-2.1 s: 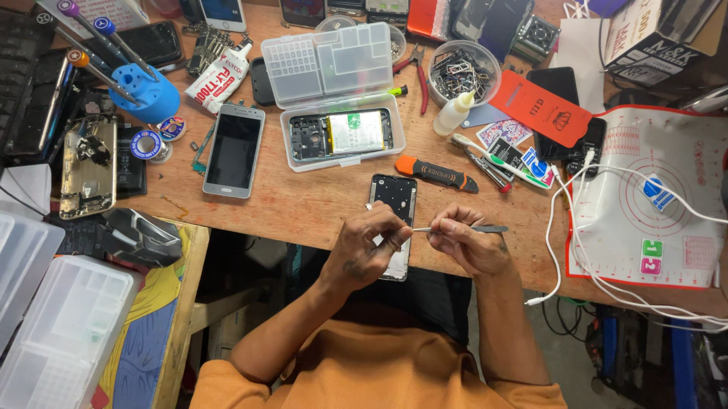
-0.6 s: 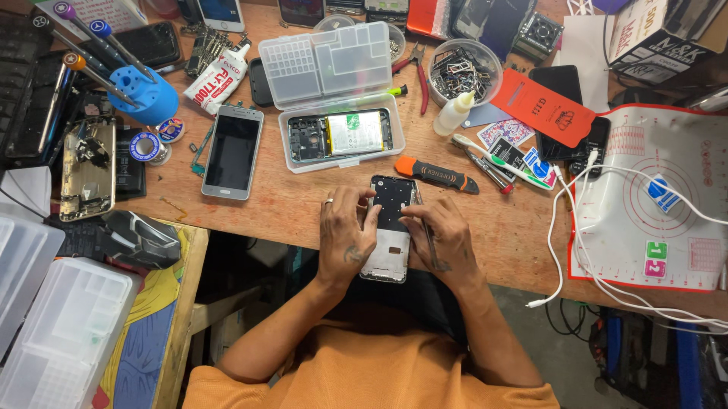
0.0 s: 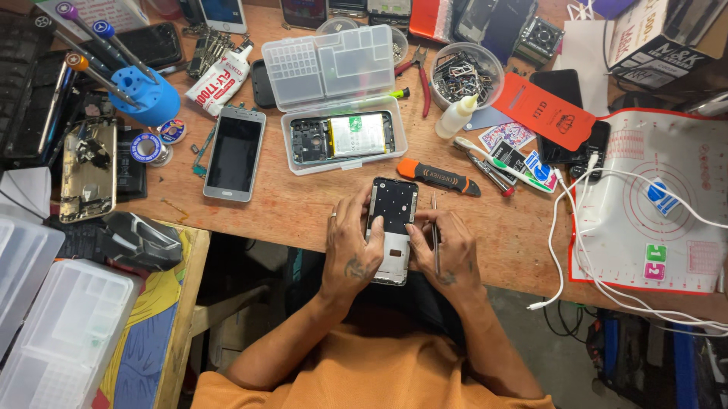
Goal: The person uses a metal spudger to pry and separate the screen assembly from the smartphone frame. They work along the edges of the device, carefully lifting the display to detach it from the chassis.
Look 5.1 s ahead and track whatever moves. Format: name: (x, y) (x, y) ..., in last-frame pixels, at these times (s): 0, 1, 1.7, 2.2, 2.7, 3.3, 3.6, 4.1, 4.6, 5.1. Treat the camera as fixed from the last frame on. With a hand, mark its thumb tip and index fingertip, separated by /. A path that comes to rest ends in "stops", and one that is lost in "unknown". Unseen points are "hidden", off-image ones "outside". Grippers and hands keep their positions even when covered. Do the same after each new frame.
thin metal spudger: (436, 234) (424, 236) (413, 233) (408, 229) (413, 228) (413, 233) (412, 233) (415, 228) (412, 227) (423, 216)
right hand: (412, 226)/(420, 215) (409, 219)/(418, 216) (401, 219)/(409, 215) (398, 217)/(406, 215) (402, 217)/(410, 215) (403, 219)/(410, 217) (403, 216)/(411, 214) (403, 210)/(407, 215) (401, 210)/(404, 211) (409, 203)/(410, 203)

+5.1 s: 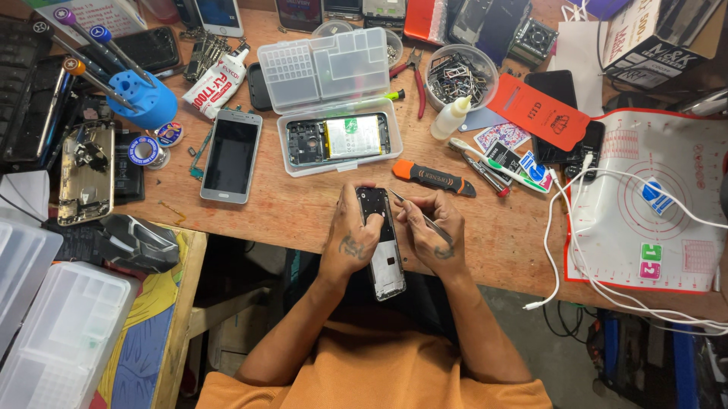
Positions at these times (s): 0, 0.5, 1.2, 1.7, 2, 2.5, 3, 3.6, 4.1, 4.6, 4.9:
thin metal spudger: (422, 217) (421, 217) (410, 220) (409, 218) (419, 217) (438, 215) (420, 233) (412, 235) (408, 238) stops
right hand: (409, 204)/(409, 205) (400, 204)/(399, 191) (396, 196)/(405, 198) (393, 199)/(404, 197) (400, 192)/(411, 195) (412, 196)/(416, 199) (404, 219)/(412, 219) (400, 225)/(410, 223) (397, 227)/(408, 223) (397, 229)/(404, 223) (395, 222)/(401, 214)

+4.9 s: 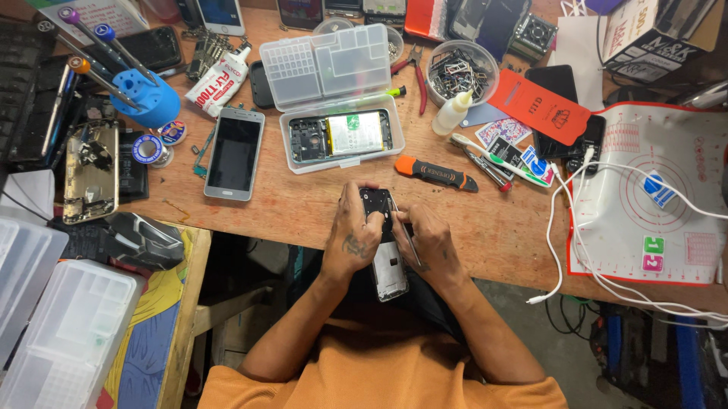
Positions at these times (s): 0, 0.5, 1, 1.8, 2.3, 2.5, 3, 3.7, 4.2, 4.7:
thin metal spudger: (406, 234) (406, 232) (406, 232) (413, 228) (405, 229) (406, 228) (418, 215) (401, 206) (401, 204) (419, 200)
right hand: (397, 220)/(402, 213) (396, 219)/(404, 216) (395, 217)/(404, 216) (397, 216)/(407, 214) (394, 216)/(399, 211) (393, 217)/(401, 213) (402, 207)/(401, 189) (393, 197)/(397, 193) (393, 193)/(398, 193) (405, 186)/(413, 192)

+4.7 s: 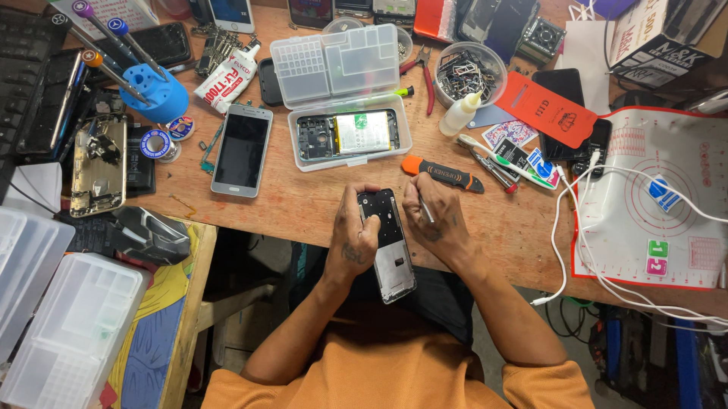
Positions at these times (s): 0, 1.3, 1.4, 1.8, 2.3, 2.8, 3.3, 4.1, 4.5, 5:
black and silver smartphone frame: (387, 245) (387, 247) (387, 246) (385, 245) (386, 246) (391, 239) (391, 239) (390, 229) stops
thin metal spudger: (422, 201) (399, 207) (398, 207) (402, 207) (410, 202) (420, 207) (441, 212) (454, 216) (458, 220) (448, 222)
left hand: (370, 218)/(374, 193) (370, 220)/(374, 192) (371, 219)/(375, 192) (370, 216)/(373, 192) (369, 218)/(373, 193) (379, 211)/(377, 176) (381, 210)/(379, 174) (412, 246)/(393, 195) (414, 231)/(384, 181) (410, 225)/(377, 171)
right hand: (408, 187)/(415, 193) (395, 196)/(402, 194) (394, 196)/(402, 194) (394, 200)/(399, 193) (395, 193)/(403, 187) (406, 206)/(410, 186) (426, 195)/(431, 193) (435, 207)/(436, 194) (435, 206)/(445, 210) (426, 207)/(437, 211)

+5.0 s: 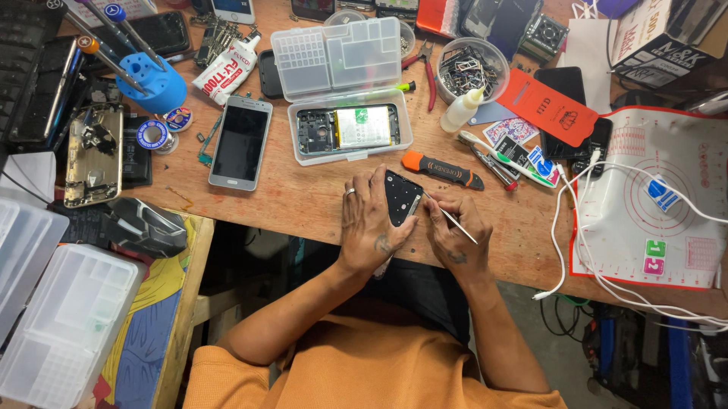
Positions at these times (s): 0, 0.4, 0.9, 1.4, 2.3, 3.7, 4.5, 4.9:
black and silver smartphone frame: (388, 220) (387, 220) (387, 220) (387, 218) (384, 214) (379, 217) (374, 207) (374, 214)
thin metal spudger: (449, 217) (447, 219) (451, 214) (468, 202) (439, 196) (450, 190) (461, 203) (452, 203)
left hand: (412, 220)/(379, 165) (412, 220)/(379, 167) (411, 221)/(379, 167) (413, 223)/(380, 167) (412, 223)/(386, 167) (408, 224)/(388, 167) (430, 284)/(417, 259) (420, 224)/(391, 169)
right hand: (428, 201)/(439, 206) (427, 201)/(439, 207) (430, 200)/(441, 205) (443, 193)/(449, 195) (422, 196)/(433, 192) (426, 192)/(439, 187) (434, 197)/(441, 189) (426, 202)/(428, 191)

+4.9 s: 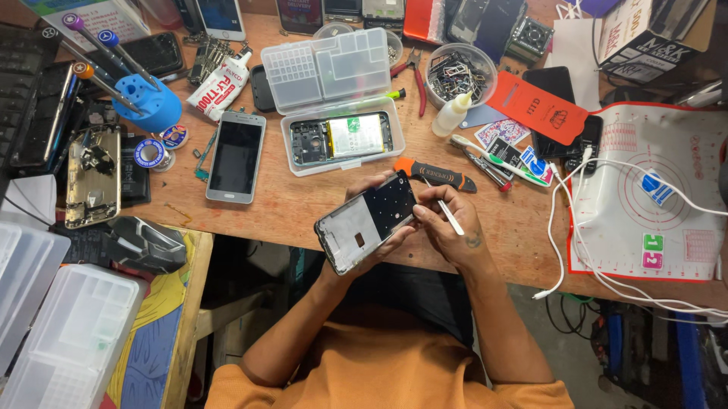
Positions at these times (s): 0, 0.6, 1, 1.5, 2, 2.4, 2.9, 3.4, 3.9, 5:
black and silver smartphone frame: (367, 220) (357, 212) (361, 217) (367, 225) (355, 214) (353, 212) stops
thin metal spudger: (445, 208) (439, 229) (431, 237) (424, 240) (414, 240) (416, 234) (432, 225) (462, 226) (427, 233) (422, 223)
left hand: (412, 230)/(382, 176) (396, 220)/(376, 177) (399, 224)/(376, 180) (402, 230)/(380, 189) (393, 223)/(366, 183) (392, 226)/(364, 182) (389, 224)/(367, 180) stops
right hand: (419, 207)/(421, 196) (413, 224)/(419, 212) (411, 224)/(423, 232) (408, 224)/(419, 230) (402, 226)/(414, 231) (399, 221)/(409, 218) (411, 214)/(419, 217) (440, 212)/(448, 218) (407, 218)/(417, 227) (405, 210)/(413, 219)

